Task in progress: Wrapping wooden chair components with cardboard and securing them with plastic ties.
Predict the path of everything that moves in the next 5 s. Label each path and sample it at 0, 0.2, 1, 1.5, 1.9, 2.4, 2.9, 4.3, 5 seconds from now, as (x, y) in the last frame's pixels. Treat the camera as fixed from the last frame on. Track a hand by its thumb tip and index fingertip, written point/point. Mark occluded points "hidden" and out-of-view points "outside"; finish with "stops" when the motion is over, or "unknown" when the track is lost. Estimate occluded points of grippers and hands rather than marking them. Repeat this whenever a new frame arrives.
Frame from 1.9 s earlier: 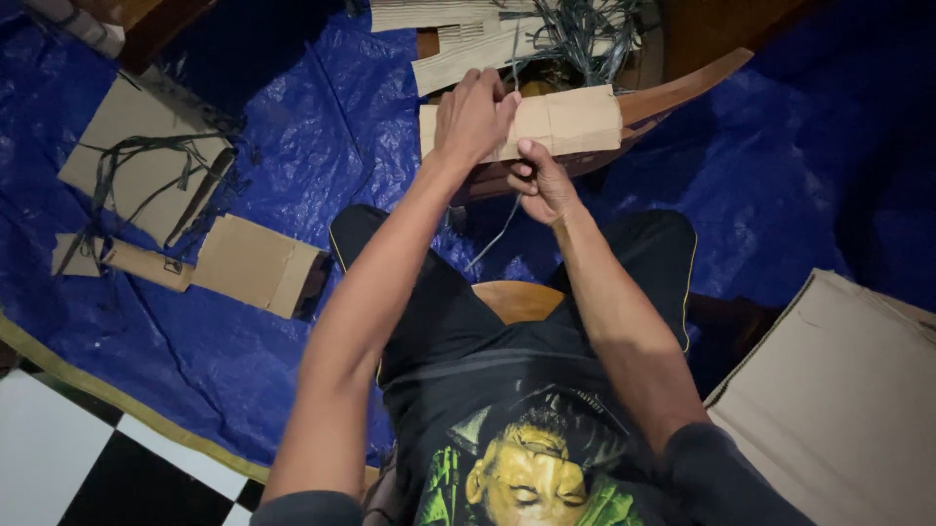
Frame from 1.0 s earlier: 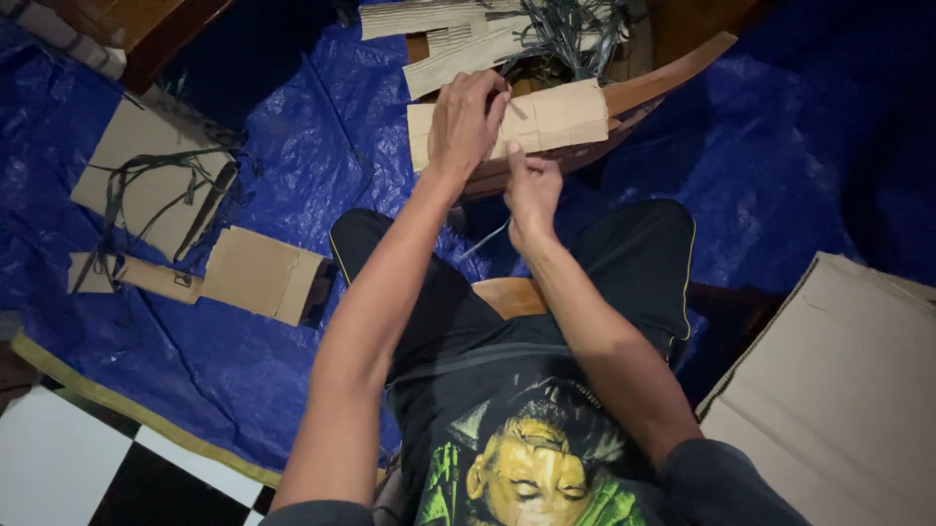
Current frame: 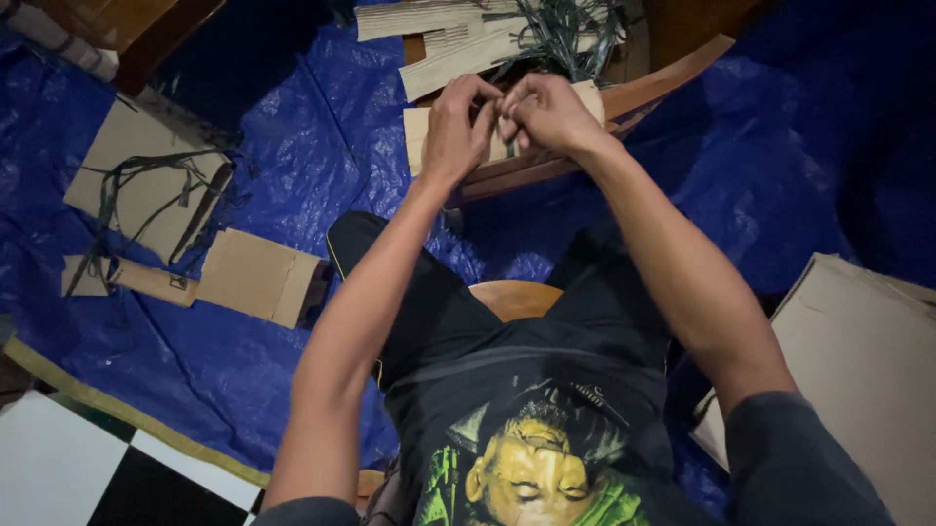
gray plastic tie strip: (509, 142) (509, 139) (504, 131) (504, 127) (499, 130) (500, 132) (495, 132) (501, 118) (500, 129)
left hand: (494, 104)/(493, 100) (496, 105)/(486, 105) (500, 101)/(487, 103) (493, 98)/(481, 102) (489, 91)/(477, 82) (484, 102)/(476, 101) (495, 122)/(469, 89) (494, 137)/(485, 137) (498, 152)/(489, 153)
right hand: (508, 105)/(505, 108) (509, 90)/(506, 92) (517, 97)/(501, 94) (505, 92)/(502, 94) (499, 107)/(497, 109) (494, 104)/(496, 115) (498, 105)/(504, 120) (500, 84)/(504, 85) (500, 95)/(513, 94)

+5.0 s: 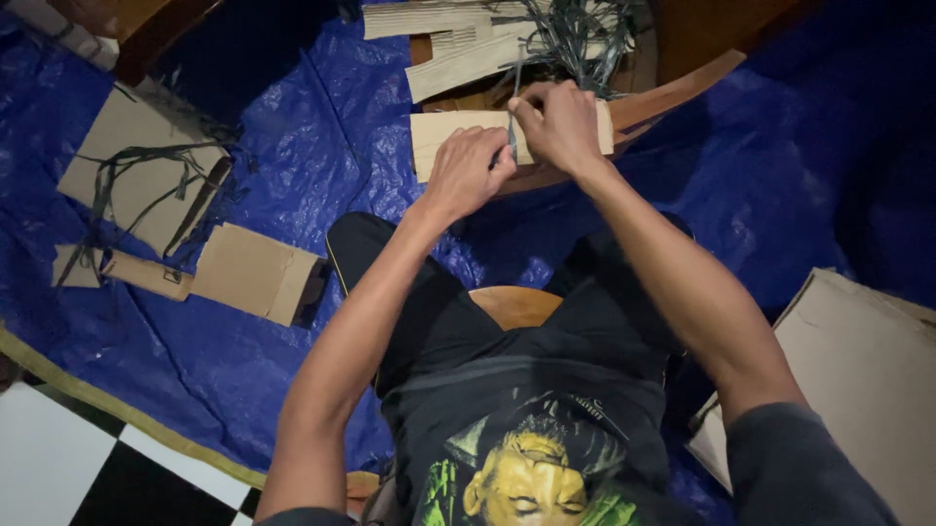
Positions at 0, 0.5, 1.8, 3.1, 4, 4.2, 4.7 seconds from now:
gray plastic tie strip: (512, 131) (514, 134) (512, 151) (511, 155) (510, 145) stops
left hand: (510, 155)/(501, 155) (510, 157)/(501, 157) (510, 92)/(495, 104) (511, 135)/(502, 114) (502, 125)/(508, 115) (500, 126)/(504, 118) (499, 127)/(489, 120)
right hand: (514, 98)/(527, 97) (514, 103)/(522, 106) (511, 129)/(513, 130) (510, 138)/(511, 135) (512, 130)/(523, 118) (512, 129)/(523, 119) (524, 138)/(533, 131)

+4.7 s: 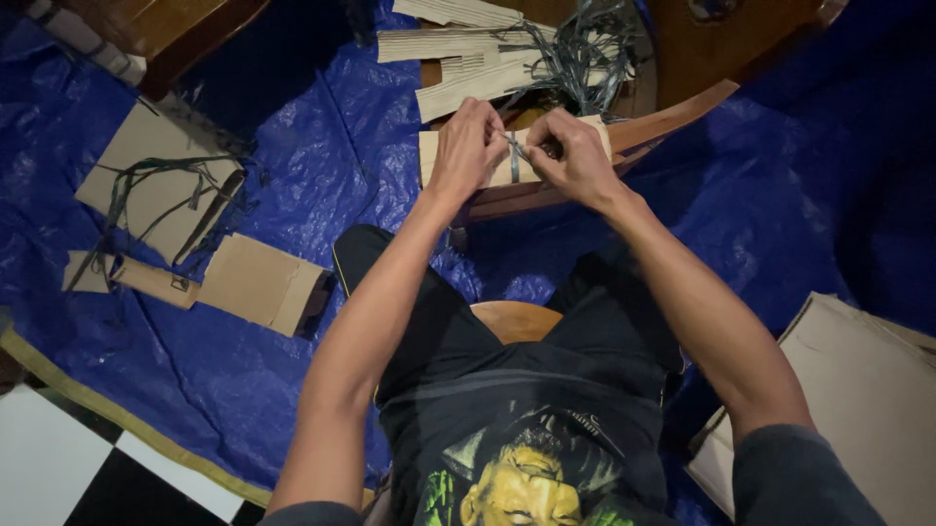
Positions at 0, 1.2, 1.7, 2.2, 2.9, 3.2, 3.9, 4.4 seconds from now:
gray plastic tie strip: hidden hidden hidden hidden (478, 99) (453, 78) (460, 91) (446, 102)
bunch of gray plastic ties: (579, 58) (571, 73) (569, 74) (526, 37) (560, 56) (538, 61) (524, 60) (534, 67)
left hand: (505, 137)/(496, 130) (495, 137)/(486, 142) (491, 136)/(485, 141) (498, 134)/(491, 139) (496, 125)/(489, 123) (459, 99)/(449, 90) (450, 106)/(454, 103) (425, 100)/(431, 107)
right hand: (528, 147)/(537, 140) (578, 96)/(586, 93) (564, 132)/(587, 107) (557, 93)/(565, 75) (574, 86)/(584, 69) (567, 87)/(573, 73) (566, 97)/(570, 84) (576, 96)/(580, 81)

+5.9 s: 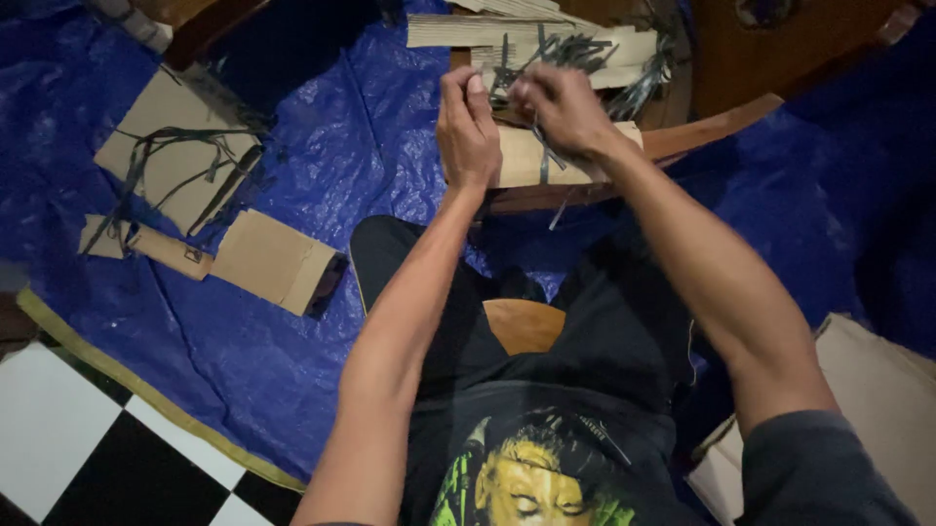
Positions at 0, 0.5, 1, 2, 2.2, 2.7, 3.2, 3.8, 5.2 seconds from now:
gray plastic tie strip: (550, 153) hidden hidden (519, 226) (507, 246) (499, 276) (501, 280) (507, 236) (514, 154)
left hand: (473, 80)/(476, 75) (500, 80)/(485, 55) (492, 67)/(487, 56) (536, 193)/(532, 123) (537, 194)/(532, 119) (460, 170)/(475, 192) (468, 192)/(477, 194) (497, 100)/(492, 104) (516, 160)/(483, 134)

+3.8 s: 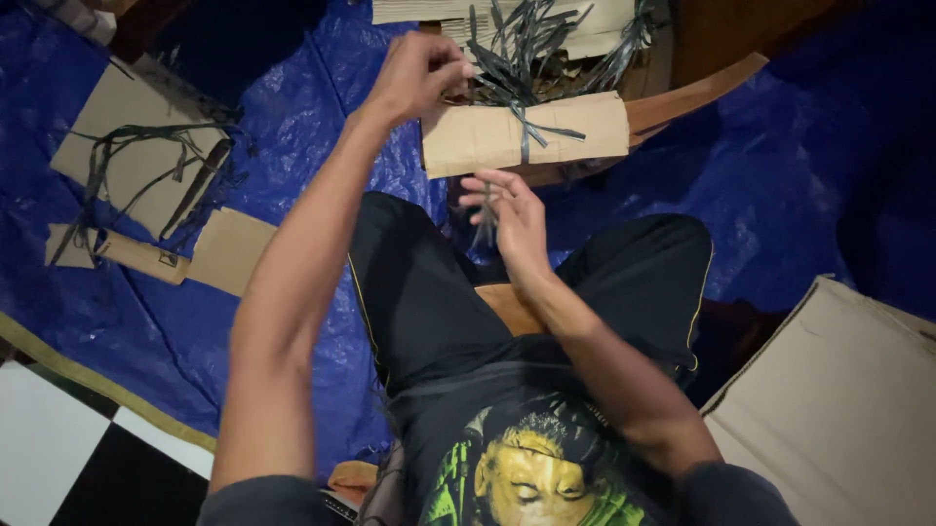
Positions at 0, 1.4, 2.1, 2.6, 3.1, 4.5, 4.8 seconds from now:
gray plastic tie strip: (484, 212) (485, 125) (483, 137) (483, 135) (486, 120) (487, 110) (484, 112)
left hand: (466, 69)/(462, 74) (487, 131)/(452, 104) (479, 131)/(474, 127) (469, 115)/(471, 98) (478, 126)/(470, 129) (496, 141)/(484, 149) (493, 134)/(480, 144)
right hand: (495, 187)/(484, 171) (480, 103)/(496, 103) (493, 129)/(487, 112) (498, 118)/(494, 105) (496, 84)/(497, 85) (496, 141)/(492, 122) (497, 148)/(488, 128)

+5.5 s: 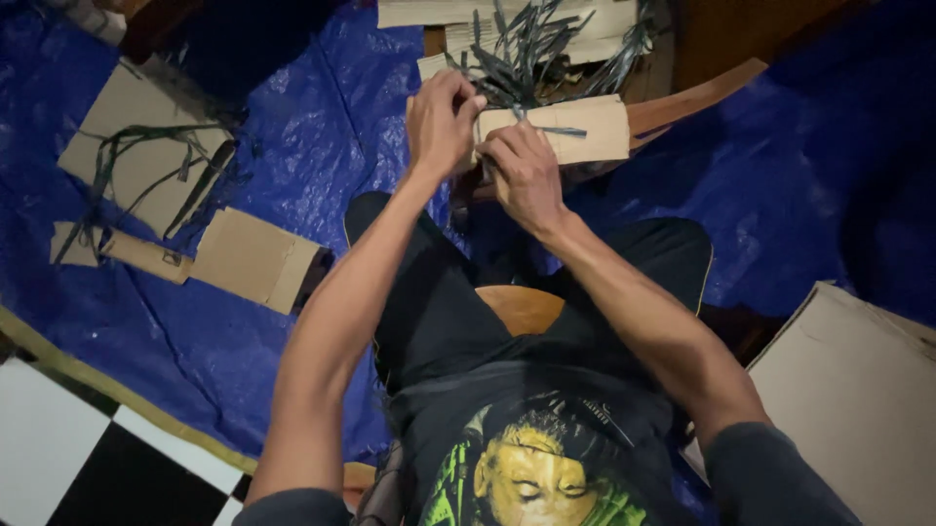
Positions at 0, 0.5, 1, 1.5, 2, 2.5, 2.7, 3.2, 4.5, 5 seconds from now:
left hand: (484, 103)/(470, 103) (472, 113)/(466, 112) (477, 109)/(474, 102) (476, 118)/(482, 83) (480, 127)/(478, 91) (485, 122)/(476, 93) (483, 124)/(476, 93) (482, 129)/(482, 99) (459, 135)/(460, 128) (480, 132)/(482, 121)
right hand: (487, 161)/(483, 148) (498, 104)/(499, 111) (486, 114)/(483, 108) (485, 119)/(492, 117) (488, 116)/(493, 118) (485, 112)/(490, 118) (486, 118)/(493, 120) (488, 116)/(495, 119) (483, 116)/(495, 129) (484, 134)/(500, 131)

